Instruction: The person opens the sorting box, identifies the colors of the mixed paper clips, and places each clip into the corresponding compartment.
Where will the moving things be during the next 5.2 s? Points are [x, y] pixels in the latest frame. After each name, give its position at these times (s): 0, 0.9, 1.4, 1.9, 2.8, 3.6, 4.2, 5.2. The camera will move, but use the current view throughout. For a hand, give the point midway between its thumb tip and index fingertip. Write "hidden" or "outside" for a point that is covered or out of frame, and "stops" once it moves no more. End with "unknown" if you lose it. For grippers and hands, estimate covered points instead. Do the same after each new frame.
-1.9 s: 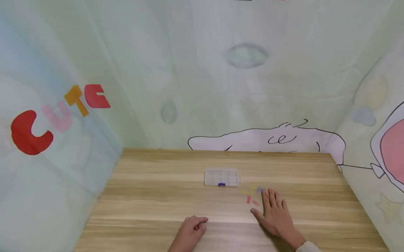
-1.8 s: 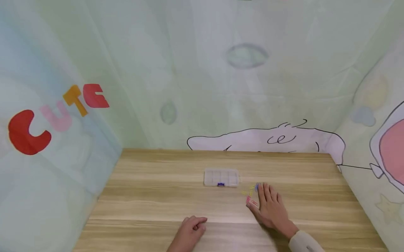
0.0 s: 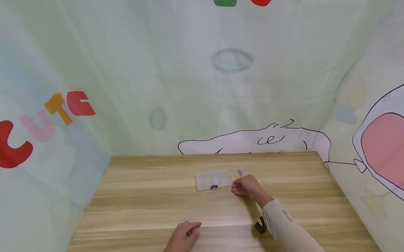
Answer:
left hand: [194, 226] [193, 227] [181, 204] [177, 192] [178, 193] unknown
right hand: [226, 181] [209, 180] [226, 176] [234, 183] [237, 186] [239, 186] [240, 186] [236, 183]

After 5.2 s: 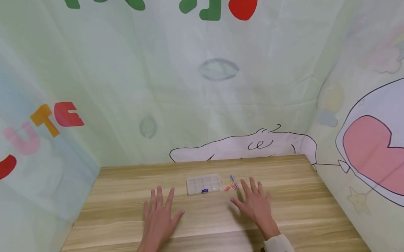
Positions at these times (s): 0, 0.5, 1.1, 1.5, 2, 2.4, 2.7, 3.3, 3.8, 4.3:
clear plastic sorting box with blue latch: [204, 184] [204, 184] [205, 184] [205, 184] [207, 191] stops
left hand: [172, 199] [187, 185] [191, 186] [191, 185] [193, 193] [193, 195] [193, 195] [193, 195] [196, 194] [197, 193]
right hand: [228, 188] [210, 181] [204, 184] [204, 184] [205, 191] [206, 197] [206, 197] [207, 203] [207, 193] [207, 195]

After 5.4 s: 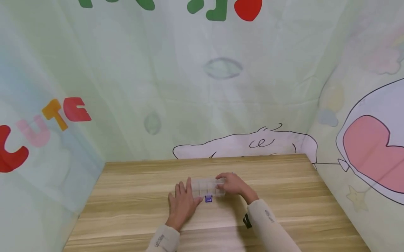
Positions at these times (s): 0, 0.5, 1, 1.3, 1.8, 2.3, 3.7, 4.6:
right hand: [208, 181] [208, 173] [212, 168] [212, 169] [213, 170] [221, 168] [231, 183] [227, 180]

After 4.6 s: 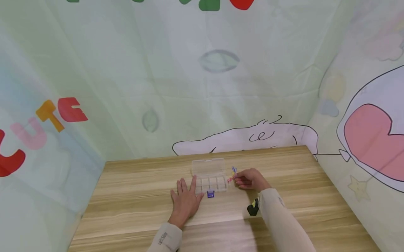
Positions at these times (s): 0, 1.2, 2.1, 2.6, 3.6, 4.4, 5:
red paper clip: [235, 177] [223, 176] [221, 180] stops
pink paper clip: hidden hidden [239, 177] [236, 179] [235, 180] [225, 174] [222, 176]
right hand: [227, 175] [214, 174] [233, 172] [228, 177] [227, 179] [216, 172] [217, 173]

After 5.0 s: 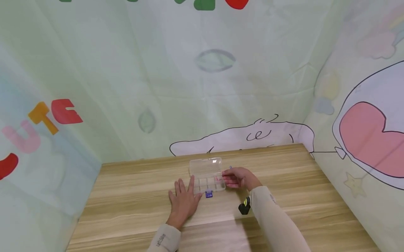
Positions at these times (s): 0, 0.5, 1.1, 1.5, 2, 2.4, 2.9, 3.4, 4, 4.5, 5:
pink paper clip: [228, 180] [228, 180] [228, 180] [228, 181] [227, 181] [228, 182] [230, 182] [231, 182] [225, 173] [219, 178] [219, 178]
right hand: [215, 172] [222, 171] [224, 176] [221, 178] [222, 179] [222, 180] [224, 183] [223, 179] [218, 172] [218, 172] [225, 176]

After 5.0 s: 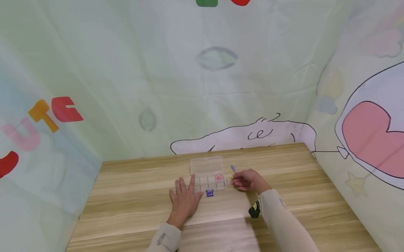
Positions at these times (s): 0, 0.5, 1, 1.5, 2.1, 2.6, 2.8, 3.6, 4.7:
right hand: [225, 175] [224, 179] [224, 183] [222, 178] [216, 171] [217, 171] [222, 169] [223, 175] [223, 178]

